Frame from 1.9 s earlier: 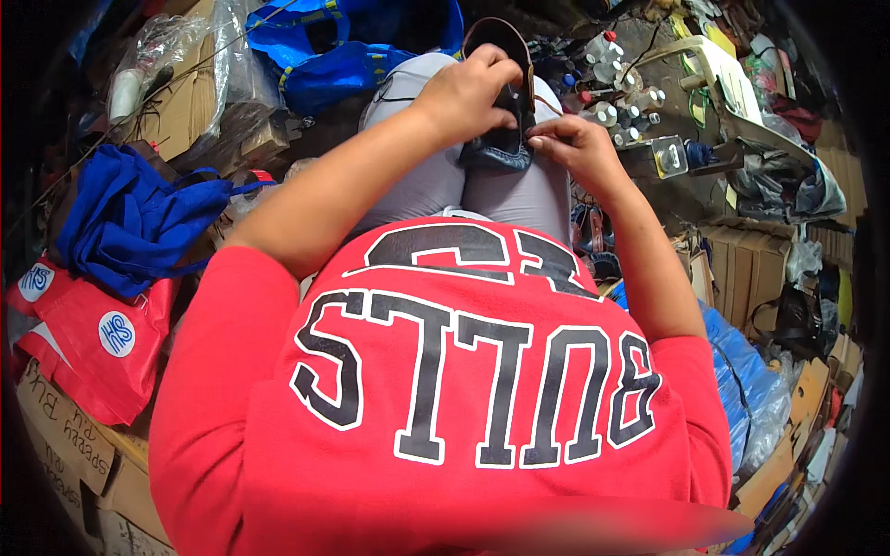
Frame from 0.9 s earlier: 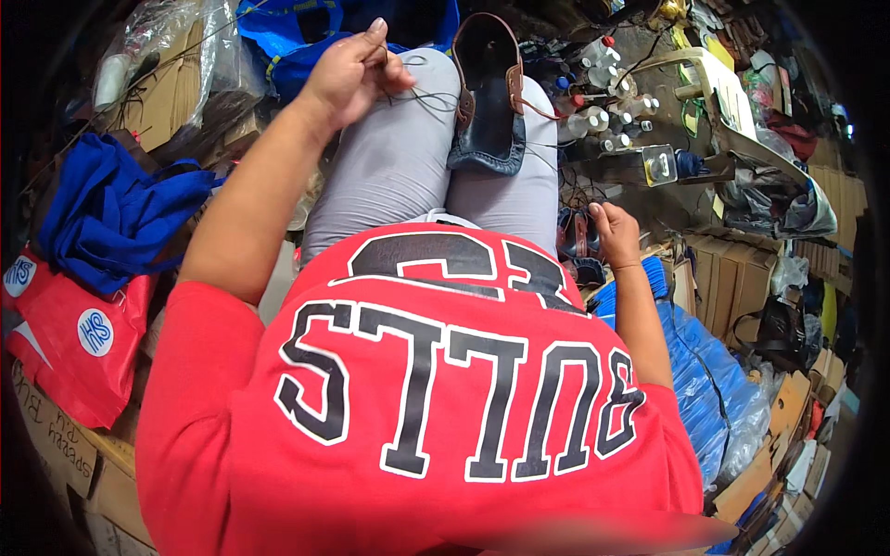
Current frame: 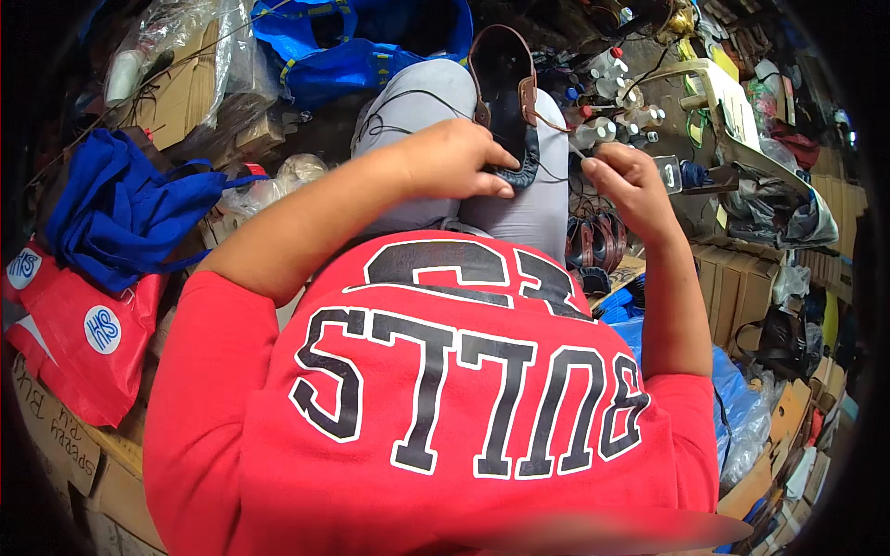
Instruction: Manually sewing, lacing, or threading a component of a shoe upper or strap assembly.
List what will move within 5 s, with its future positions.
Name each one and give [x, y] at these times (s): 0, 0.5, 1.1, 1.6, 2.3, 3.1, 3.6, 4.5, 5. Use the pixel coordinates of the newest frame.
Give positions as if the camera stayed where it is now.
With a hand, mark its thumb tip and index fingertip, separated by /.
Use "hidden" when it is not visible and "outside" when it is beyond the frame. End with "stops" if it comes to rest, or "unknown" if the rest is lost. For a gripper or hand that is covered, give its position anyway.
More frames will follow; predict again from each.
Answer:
black sewing thread with needles: [417, 108] [547, 164] [548, 158] [547, 155] [522, 144] [529, 143] [521, 143] [543, 166] [551, 153]
left hand: [498, 188]/[508, 169] [517, 131]/[522, 110] [530, 134]/[538, 128] [517, 121]/[534, 108] [486, 138]/[505, 136] [507, 132]/[517, 135] [498, 144]/[501, 137] [504, 144]/[507, 143] [510, 148]/[508, 149]
right hand: [584, 167]/[600, 180] [567, 167]/[552, 152] [566, 165]/[550, 151] [552, 155]/[545, 144] [562, 168]/[539, 148] [564, 162]/[535, 143] [541, 156]/[534, 143] [560, 183]/[560, 179] [584, 134]/[590, 130]

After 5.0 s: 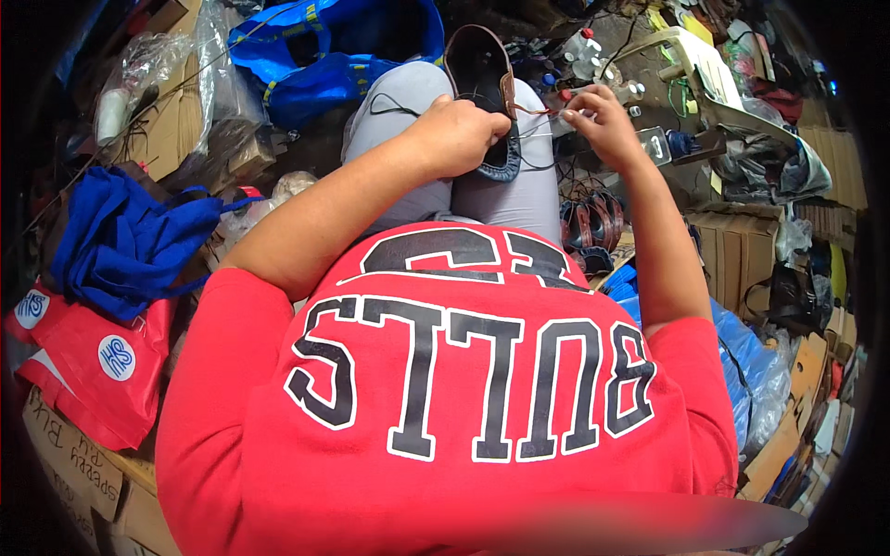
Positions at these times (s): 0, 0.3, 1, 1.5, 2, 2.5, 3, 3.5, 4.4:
black sewing thread with needles: [534, 139] [525, 145] [528, 144] [420, 116] [526, 139] [522, 143] [510, 134] [529, 128] [532, 137]
left hand: [494, 138]/[493, 140] [486, 136]/[490, 136] [530, 188]/[524, 182] [203, 104]/[190, 94] [500, 136]/[504, 108] [495, 141]/[506, 128] [486, 126]/[501, 114] [456, 161]/[468, 119] [367, 38]/[373, 51]
right hand: [564, 116]/[570, 112] [541, 132]/[538, 131] [555, 88]/[540, 94] [664, 206]/[661, 201] [535, 139]/[529, 132] [534, 156]/[524, 144] [531, 141]/[526, 143] [615, 131]/[596, 127] [640, 148]/[637, 132]

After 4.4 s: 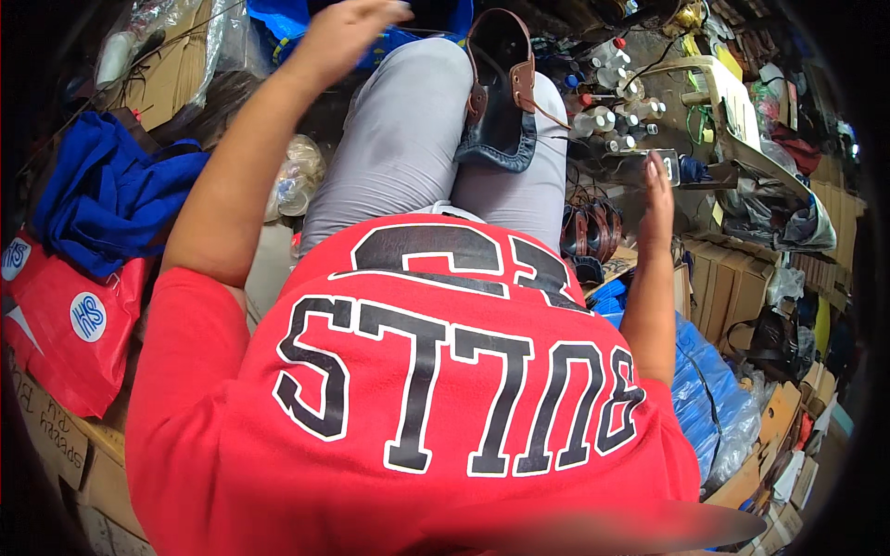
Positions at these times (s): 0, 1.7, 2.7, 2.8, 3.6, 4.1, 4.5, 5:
black sewing thread with needles: [545, 136] [547, 134] [515, 125] [523, 132] [525, 129] [515, 126] [516, 125] [518, 137]
left hand: [387, 6]/[390, 22] [522, 122]/[533, 112] [479, 129]/[494, 123] [488, 129]/[503, 125] [490, 123]/[501, 122] [487, 129]/[497, 117] [489, 127]/[495, 118] [504, 135]/[503, 125]
right hand: [654, 166]/[652, 149] [561, 141]/[549, 132] [546, 158]/[534, 137] [550, 150]/[536, 135] [561, 147]/[535, 132] [542, 145]/[532, 126] [537, 152]/[530, 131] [522, 142]/[526, 139]

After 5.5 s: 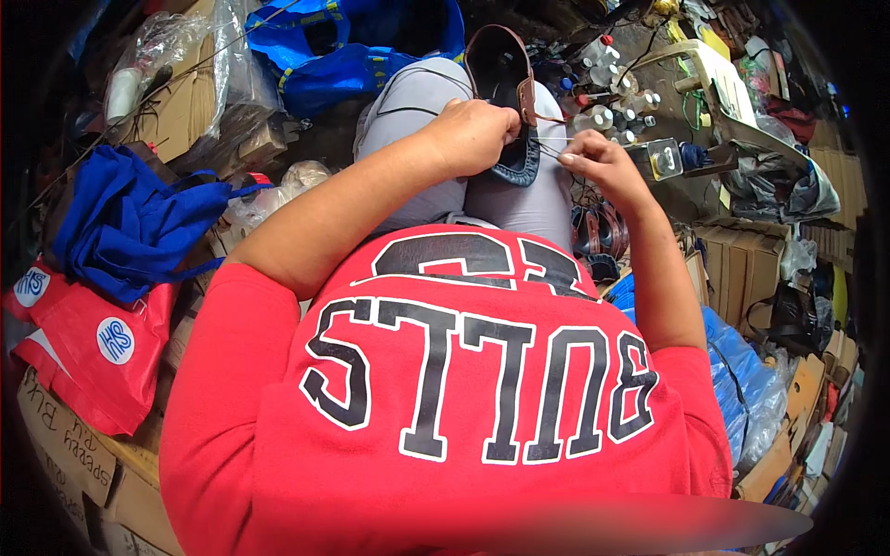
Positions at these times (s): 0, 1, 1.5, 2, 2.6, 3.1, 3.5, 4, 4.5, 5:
black sewing thread with needles: [547, 147] [465, 121] [440, 113] [540, 130] [538, 143] [528, 131] [527, 138] [455, 96] [401, 90] [537, 139]
left hand: [503, 138]/[505, 136] [435, 117]/[434, 117] [135, 98]/[133, 76] [523, 127]/[522, 82] [516, 140]/[526, 129] [507, 130]/[520, 119] [504, 128]/[515, 89] [422, 62]/[428, 88] [360, 33]/[372, 64] [525, 125]/[517, 105]
right hand: [563, 161]/[566, 163] [620, 110]/[615, 113] [661, 207]/[657, 200] [555, 132]/[549, 125] [550, 155]/[542, 145] [546, 145]/[540, 145] [540, 142]/[542, 140] [601, 161]/[592, 159] [638, 173]/[623, 164] [540, 145]/[552, 146]

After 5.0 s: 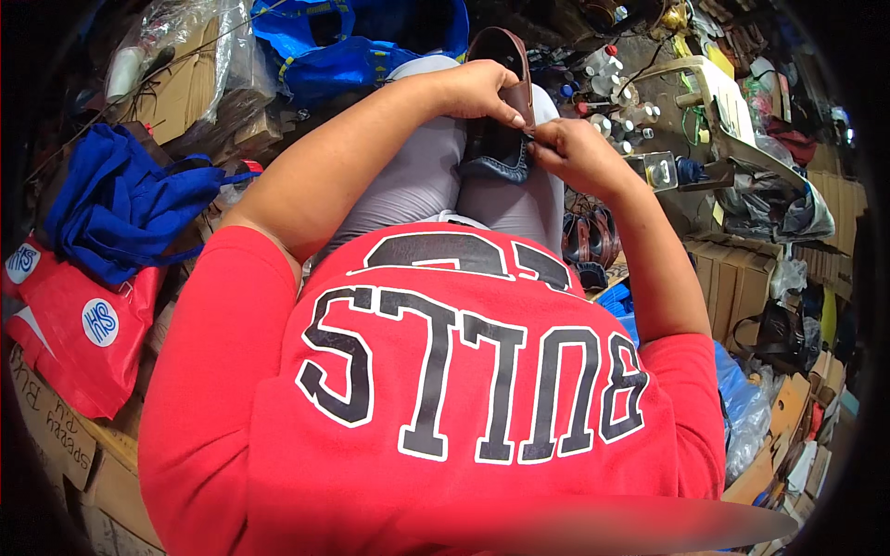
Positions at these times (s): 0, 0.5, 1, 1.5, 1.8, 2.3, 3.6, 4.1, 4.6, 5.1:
black sewing thread with needles: [531, 142] [540, 148] [539, 146] [538, 140] [541, 142] [546, 150] [493, 148] [508, 143] [503, 135] [510, 134]
left hand: [521, 128]/[514, 108] [502, 136]/[513, 119] [517, 126]/[519, 117] [515, 129]/[526, 120] [513, 129]/[525, 120] [520, 130]/[538, 121] [464, 139]/[477, 135] [475, 144]/[482, 139] [469, 140]/[475, 134] [475, 126]/[489, 124]
right hand: [534, 148]/[546, 150] [554, 161]/[546, 148] [555, 150]/[544, 138] [546, 145]/[539, 139] [549, 142]/[542, 138] [558, 156]/[551, 142] [539, 169]/[526, 145] [544, 159]/[529, 138] [546, 165]/[532, 144] [546, 143]/[529, 136]

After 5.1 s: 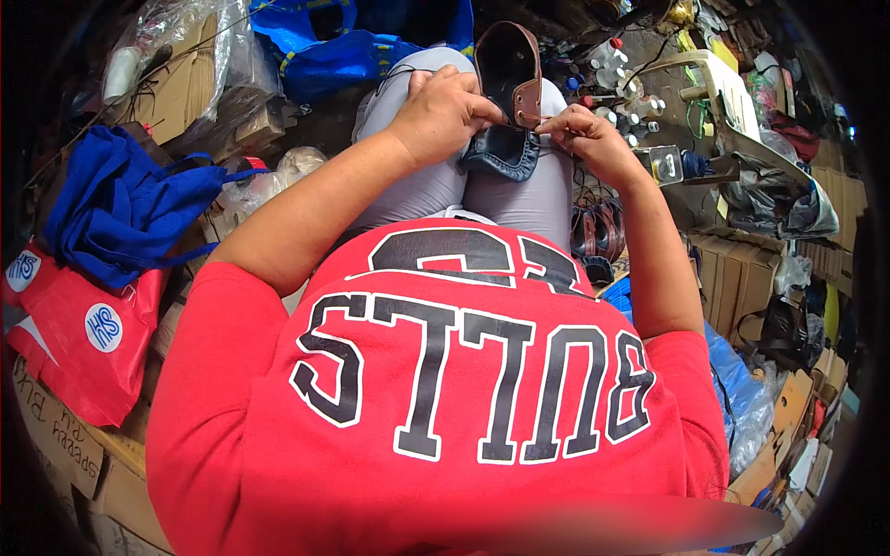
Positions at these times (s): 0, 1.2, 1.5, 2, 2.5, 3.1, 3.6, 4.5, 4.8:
black sewing thread with needles: [520, 129] [528, 127] [526, 127] [528, 133] [547, 130] [544, 135] [461, 122] [439, 115] [544, 133]
left hand: [485, 121]/[499, 119] [503, 121]/[507, 120] [488, 124]/[497, 120] [515, 132]/[520, 115] [485, 125]/[488, 124] [504, 125]/[500, 122] [389, 104]/[390, 105] [391, 48]/[395, 30] [521, 113]/[527, 77]
right hand: [556, 139]/[539, 132] [549, 144]/[535, 131] [544, 145]/[537, 126] [534, 137]/[535, 130] [548, 142]/[547, 135] [568, 126]/[565, 127] [614, 142]/[612, 138] [604, 180]/[600, 166] [559, 133]/[553, 125]

